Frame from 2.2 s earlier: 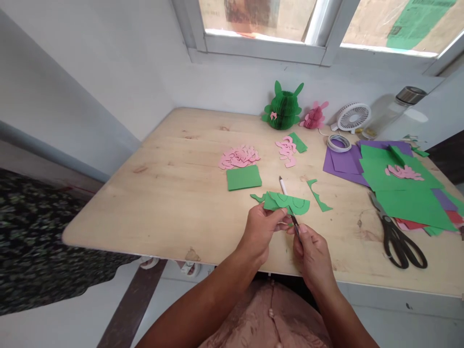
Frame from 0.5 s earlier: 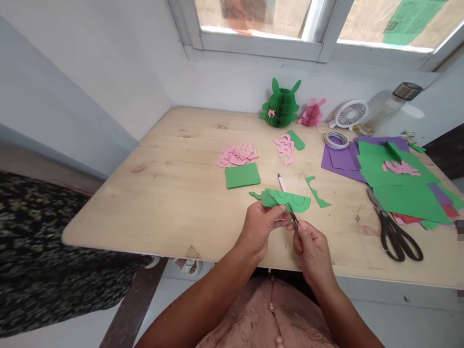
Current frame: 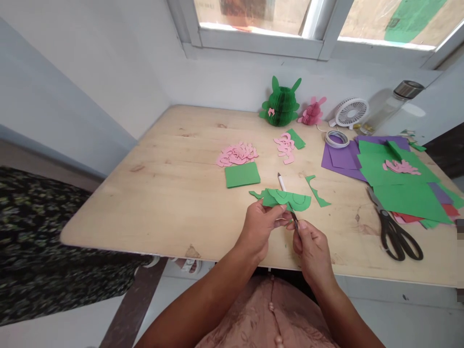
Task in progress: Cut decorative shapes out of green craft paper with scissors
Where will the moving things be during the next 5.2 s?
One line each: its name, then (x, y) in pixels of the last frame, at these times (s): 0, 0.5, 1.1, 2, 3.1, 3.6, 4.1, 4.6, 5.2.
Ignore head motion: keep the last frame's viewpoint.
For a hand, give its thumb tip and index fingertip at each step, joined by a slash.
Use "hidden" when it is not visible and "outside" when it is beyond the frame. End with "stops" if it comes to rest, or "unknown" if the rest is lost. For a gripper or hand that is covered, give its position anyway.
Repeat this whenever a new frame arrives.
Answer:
green paper shape with drawn curves: (289, 199) (284, 200) (297, 220) (288, 214) (287, 219) (284, 223) (283, 211) (276, 211) (273, 194)
small blue-handled thread snips: (296, 223) (314, 228) (312, 213) (306, 211) (308, 209) (315, 210) (319, 209) (311, 213) (293, 227)
wavy green paper offcut: hidden hidden (270, 200) (253, 194) stops
left hand: (291, 205)/(287, 206) (284, 206)/(283, 207) (292, 222)/(288, 223) (289, 227)/(285, 232) (291, 219)/(286, 219) (289, 224)/(282, 226) (283, 223)/(280, 217) (287, 217)/(285, 218) (282, 202)/(281, 203)
right hand: (300, 221)/(288, 230) (314, 235)/(306, 238) (300, 219)/(304, 226) (293, 216)/(294, 220) (295, 214)/(298, 218) (305, 216)/(301, 217) (304, 213)/(306, 221) (299, 215)/(300, 223) (297, 229)/(286, 238)

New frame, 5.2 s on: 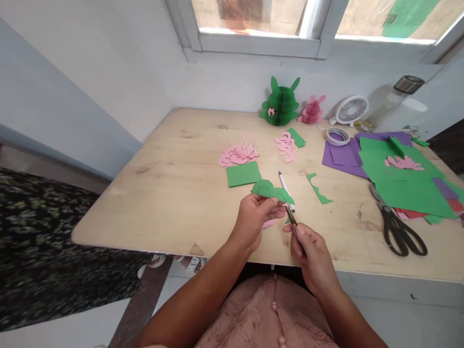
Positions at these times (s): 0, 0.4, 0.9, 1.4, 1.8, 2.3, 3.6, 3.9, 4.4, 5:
green paper shape with drawn curves: (273, 191) (276, 190) (279, 188) (280, 188) (281, 187) (281, 187) (282, 188) (282, 190) (283, 191) (285, 199)
small blue-handled thread snips: (294, 223) (296, 220) (297, 218) (298, 216) (298, 215) (299, 214) (299, 214) (298, 216) (299, 214) (315, 210)
left hand: (282, 199)/(281, 199) (286, 197)/(286, 199) (288, 197)/(288, 199) (290, 197)/(290, 199) (290, 196)/(291, 198) (290, 195)/(291, 198) (291, 197)/(291, 199) (291, 199)/(291, 201) (292, 201)/(292, 204) (295, 208)/(294, 211)
right hand: (297, 226)/(287, 234) (299, 221)/(289, 229) (301, 218)/(291, 227) (302, 216)/(291, 225) (302, 215)/(292, 225) (302, 215)/(292, 222) (302, 218)/(294, 226) (301, 221)/(293, 228) (302, 220)/(293, 227) (303, 216)/(304, 217)

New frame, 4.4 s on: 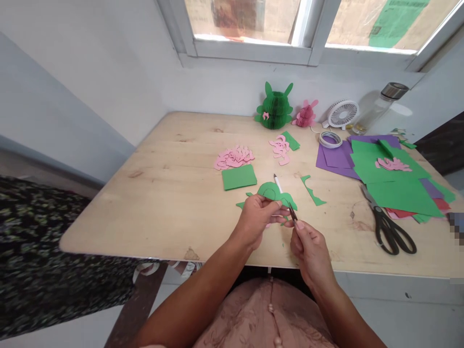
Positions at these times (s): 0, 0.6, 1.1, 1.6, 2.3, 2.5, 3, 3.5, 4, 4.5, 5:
small blue-handled thread snips: (294, 216) (308, 211) (307, 212) (305, 210) (291, 219) stops
left hand: (286, 203)/(286, 206) (289, 210)/(288, 212) (292, 213)/(290, 221) (285, 206)/(285, 212) (281, 202)/(283, 208) (281, 202)/(283, 208) (285, 204)/(285, 211) stops
right hand: (296, 221)/(288, 228) (297, 217)/(299, 218) (294, 217)/(297, 218) (299, 218)/(294, 218) (295, 221)/(285, 232) stops

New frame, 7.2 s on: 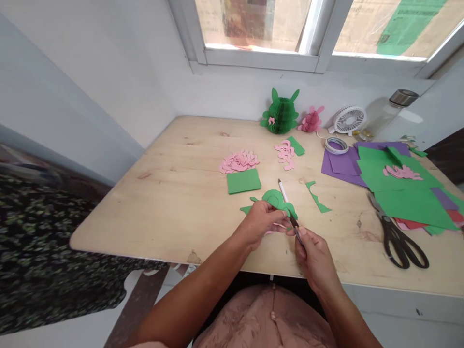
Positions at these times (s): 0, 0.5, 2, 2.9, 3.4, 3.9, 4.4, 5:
green paper shape with drawn curves: (279, 202) (280, 202) (282, 202) (281, 202) (282, 206) (291, 209) stops
small blue-handled thread snips: (296, 227) (296, 227) (296, 225) (295, 225) (317, 218) (311, 215) stops
left hand: (290, 216)/(292, 220) (290, 217)/(292, 222) (291, 218)/(293, 220) (291, 218)/(293, 219) (288, 223)/(290, 224) (292, 228)/(287, 223) (290, 228)/(285, 220) (275, 219)/(277, 212)
right hand: (299, 227)/(291, 237) (299, 227)/(291, 236) (300, 227)/(292, 236) (299, 227)/(291, 236) (311, 226)/(303, 226) (297, 219)/(298, 224) stops

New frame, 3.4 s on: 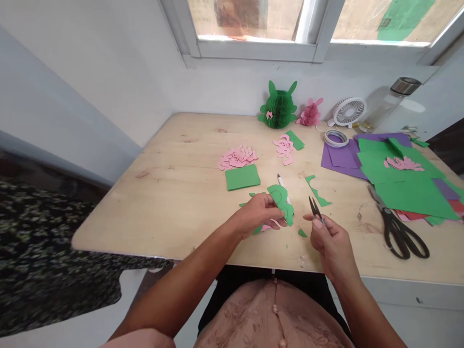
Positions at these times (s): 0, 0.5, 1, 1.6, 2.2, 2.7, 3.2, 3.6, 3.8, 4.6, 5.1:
green paper shape with drawn curves: (281, 201) (290, 204) (291, 204) (292, 202) (292, 200) (283, 195) (279, 190) (275, 187) (273, 188) (279, 190) (283, 189)
small blue-handled thread snips: (317, 212) (310, 209) (309, 212) (310, 211) (309, 209) (305, 210) (289, 229) (286, 226) (285, 225) (290, 220) (291, 223)
left hand: (287, 217)/(290, 219) (291, 222)/(286, 217) (289, 223)/(284, 215) (274, 214)/(276, 207) (287, 215)/(285, 211) (284, 207)/(277, 212) (279, 204)/(274, 207) (277, 204)/(272, 208) (279, 205)/(270, 208) (281, 208)/(275, 209) (284, 206)/(278, 208)
right hand: (310, 220)/(303, 220) (296, 213)/(298, 219) (296, 213)/(296, 220) (296, 215)/(297, 220) (296, 213)/(297, 217) (298, 218)/(294, 218) (292, 227)/(283, 239) (289, 225)/(282, 237) (288, 224)/(282, 235) (292, 220)/(285, 231) (293, 219)/(286, 230)

